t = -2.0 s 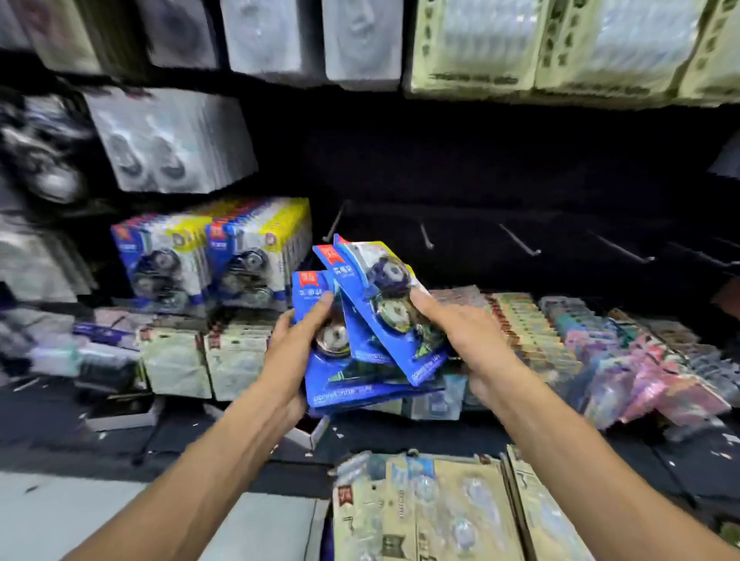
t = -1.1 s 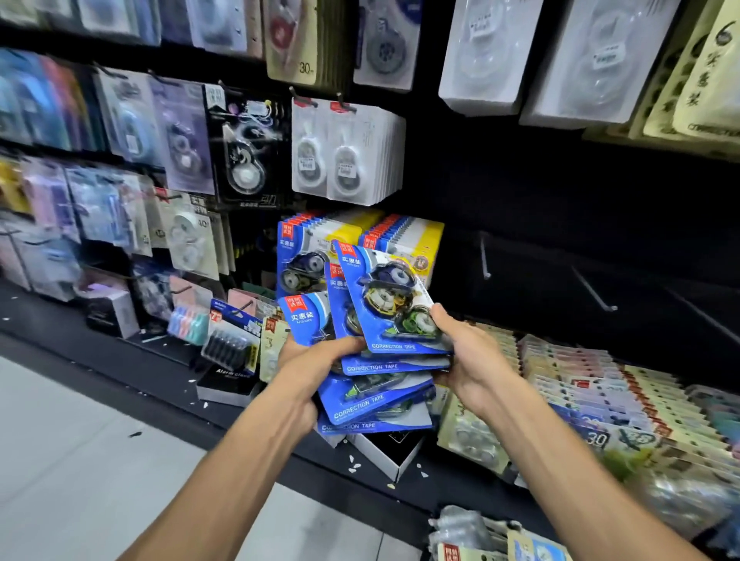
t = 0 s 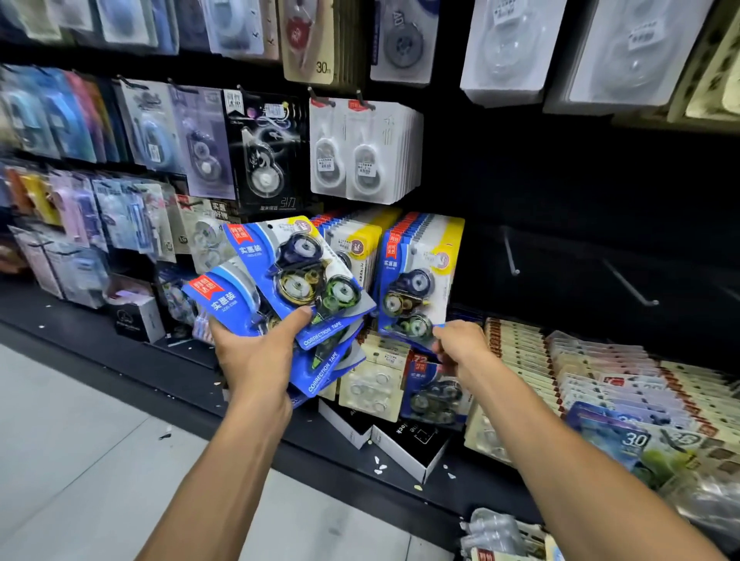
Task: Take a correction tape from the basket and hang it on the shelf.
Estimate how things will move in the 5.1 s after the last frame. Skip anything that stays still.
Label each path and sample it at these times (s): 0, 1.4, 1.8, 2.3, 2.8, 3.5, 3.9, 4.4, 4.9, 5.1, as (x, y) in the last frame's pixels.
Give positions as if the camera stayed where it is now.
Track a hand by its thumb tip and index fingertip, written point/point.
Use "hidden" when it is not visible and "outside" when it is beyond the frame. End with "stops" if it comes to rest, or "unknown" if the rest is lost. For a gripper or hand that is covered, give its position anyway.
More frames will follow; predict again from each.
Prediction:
blue correction tape pack: (301, 280) (408, 296) (392, 288) stops
blue correction tape pack: (254, 318) (301, 306) (404, 314) (563, 323) (604, 333) (539, 295) (599, 279) stops
blue correction tape pack: hidden hidden hidden (435, 342) (406, 306) (437, 324) (463, 330) (531, 327) (520, 327) (529, 327)
left hand: (312, 309)/(249, 297) (312, 290)/(239, 287) (382, 311)/(363, 298) (435, 311)/(427, 308) (394, 286)/(380, 291) (422, 301)/(412, 300) (449, 302)/(442, 304) (369, 296)/(389, 308) (363, 301)/(379, 310) (363, 299)/(379, 308)
right hand: (436, 326)/(433, 333) (423, 309)/(433, 315) (434, 319)/(431, 323) (542, 336)/(536, 340) (565, 359)/(576, 371) (533, 343)/(545, 347) (504, 346)/(509, 339) (565, 346)/(579, 345) (554, 344)/(553, 344) (564, 346)/(561, 343)

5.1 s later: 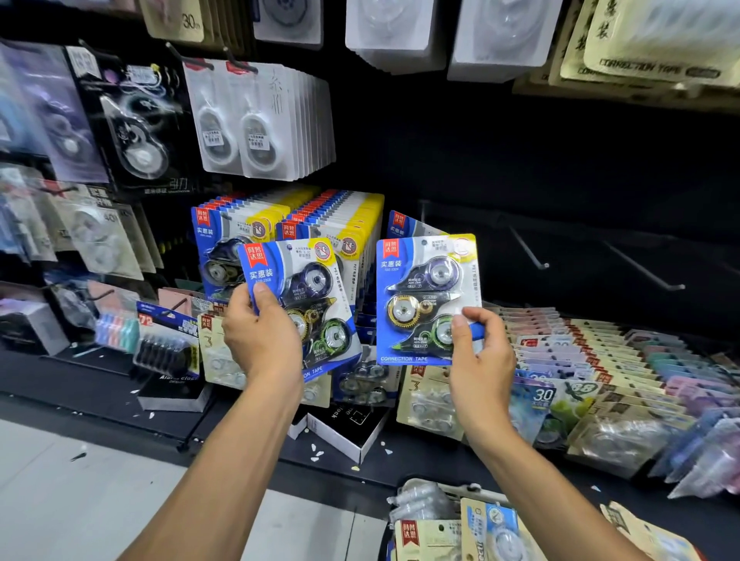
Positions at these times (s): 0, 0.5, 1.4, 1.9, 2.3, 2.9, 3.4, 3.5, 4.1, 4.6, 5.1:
blue correction tape pack: (429, 300) (416, 270) (423, 230) (423, 230) hidden hidden hidden hidden hidden hidden hidden
blue correction tape pack: (301, 308) (323, 309) (426, 302) (425, 299) (415, 272) (435, 259) stops
left hand: (252, 286)/(272, 295) (268, 285)/(289, 293) (353, 307)/(335, 286) (378, 321)/(332, 276) (386, 321)/(340, 275) (738, 467)/(638, 362) outside outside outside outside outside
right hand: (461, 316)/(459, 313) (426, 315)/(430, 281) (451, 323)/(444, 316) (455, 305)/(455, 329) (434, 286)/(439, 301) (732, 504)/outside outside outside outside outside outside

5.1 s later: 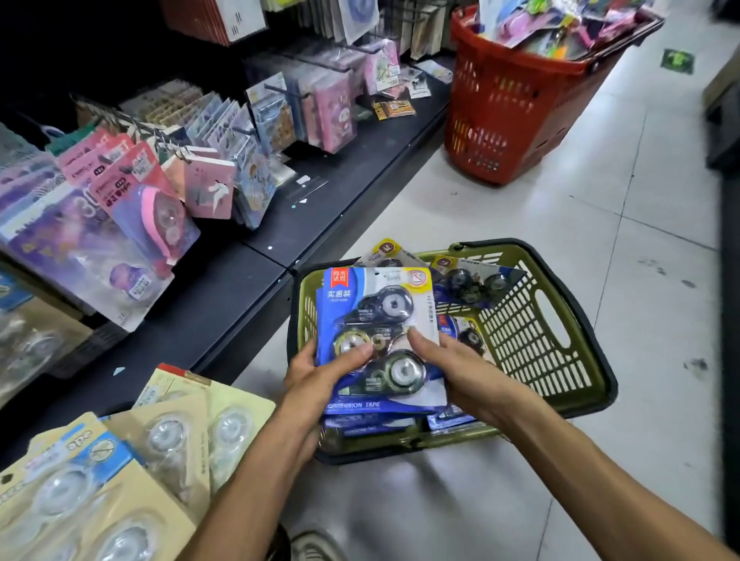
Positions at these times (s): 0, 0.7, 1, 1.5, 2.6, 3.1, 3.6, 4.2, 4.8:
blue correction tape pack: (462, 340) (452, 322) (398, 316) (371, 354) (242, 324) outside hidden hidden hidden
blue correction tape pack: (382, 338) (348, 358) (348, 336) hidden hidden hidden hidden hidden hidden
left hand: (381, 357)/(359, 336) (356, 357)/(324, 346) (387, 333)/(347, 328) (379, 362)/(342, 331) (260, 326)/(210, 310) outside unknown
right hand: (401, 335)/(384, 333) (462, 338)/(468, 341) (382, 356)/(393, 321) (383, 326)/(385, 312) (432, 330)/(424, 317) outside unknown

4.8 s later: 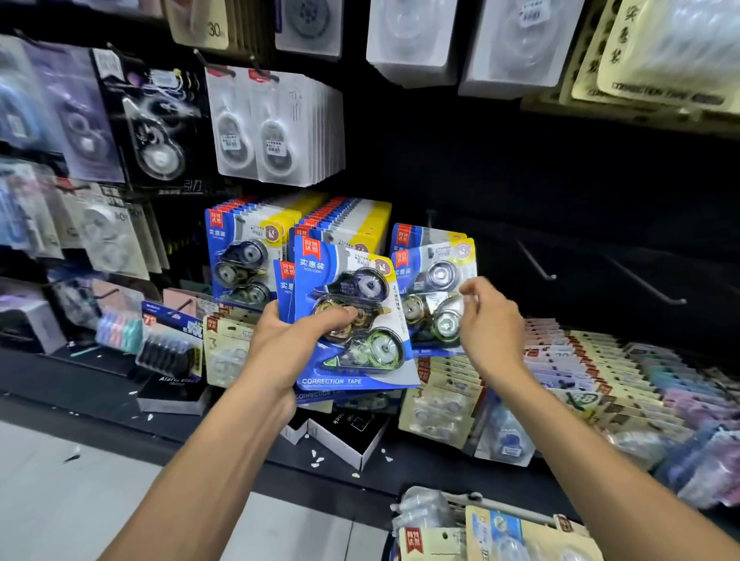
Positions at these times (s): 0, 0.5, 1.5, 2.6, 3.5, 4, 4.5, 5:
blue correction tape pack: (437, 296) (433, 264) (437, 232) hidden hidden hidden hidden hidden
blue correction tape pack: (353, 315) (378, 304) (450, 290) (432, 266) (435, 230) (435, 230) (435, 230) hidden
blue correction tape pack: hidden hidden (379, 285) (372, 276) (468, 292) (463, 302) (463, 302) (434, 263)
left hand: (356, 315)/(323, 297) (379, 303)/(348, 286) (362, 280)/(320, 274) (357, 279)/(326, 271) (334, 260)/(309, 260) (324, 260)/(309, 262) (327, 258)/(308, 262) (340, 264)/(318, 259)
right hand: (474, 297)/(461, 287) (441, 282)/(429, 297) (484, 310)/(489, 310) (444, 313)/(457, 281) (479, 318)/(492, 314) (478, 324)/(496, 321) (467, 318)/(484, 316) (419, 338)/(438, 293)

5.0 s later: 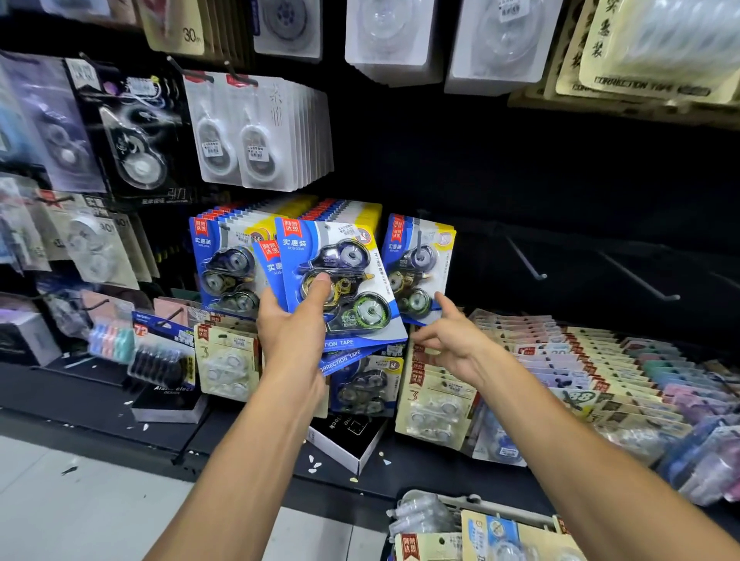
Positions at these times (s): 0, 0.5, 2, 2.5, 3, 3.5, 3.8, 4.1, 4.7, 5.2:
blue correction tape pack: (416, 268) (419, 249) (419, 249) (419, 249) hidden hidden hidden hidden hidden hidden
blue correction tape pack: (340, 283) (379, 296) (436, 314) (427, 317) (416, 265) (419, 245) (419, 245) (419, 245) hidden hidden
blue correction tape pack: (272, 272) (317, 268) (319, 286) (314, 286) (331, 288) (357, 290) (405, 306) (437, 315) (422, 269) (436, 266)
left hand: (322, 272)/(301, 267) (350, 274)/(342, 272) (305, 271)/(288, 262) (299, 269)/(289, 261) (314, 273)/(312, 262) (339, 274)/(339, 269) (371, 291)/(368, 286) (397, 328)/(358, 277) (409, 317)/(374, 270) (626, 407)/(568, 338)
right hand: (409, 342)/(428, 295) (414, 320)/(413, 324) (480, 328)/(478, 323) (460, 324)/(457, 314) (443, 309)/(440, 271) (426, 288)/(418, 291) (449, 338)/(451, 331) (477, 339)/(483, 334) (428, 322)/(446, 298) (654, 475)/(707, 410)

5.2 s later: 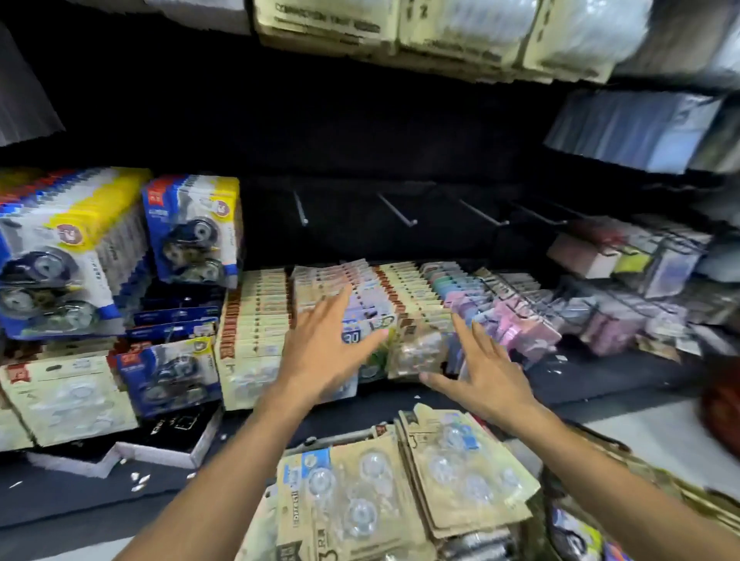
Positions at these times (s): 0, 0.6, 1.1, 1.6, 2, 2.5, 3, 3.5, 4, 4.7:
stack of blue correction tape packs: hidden outside outside outside outside outside (619, 479) (576, 446) (586, 425) (383, 317)
stack of blue correction tape packs: hidden outside outside outside outside outside outside outside (654, 542) (468, 323)
left hand: (388, 326)/(348, 278) (677, 526)/(653, 463) (646, 551)/(622, 515) (650, 547)/(622, 512) (639, 543)/(624, 505) (636, 539)/(621, 508) (628, 486)/(604, 462) (587, 452)/(564, 429) (600, 429)/(566, 404) (399, 312)/(371, 300)
right hand: (422, 373)/(457, 311) outside outside outside outside outside (656, 508)/(626, 516) (581, 548)/outside (655, 546)/(661, 545) (488, 325)/(474, 301)

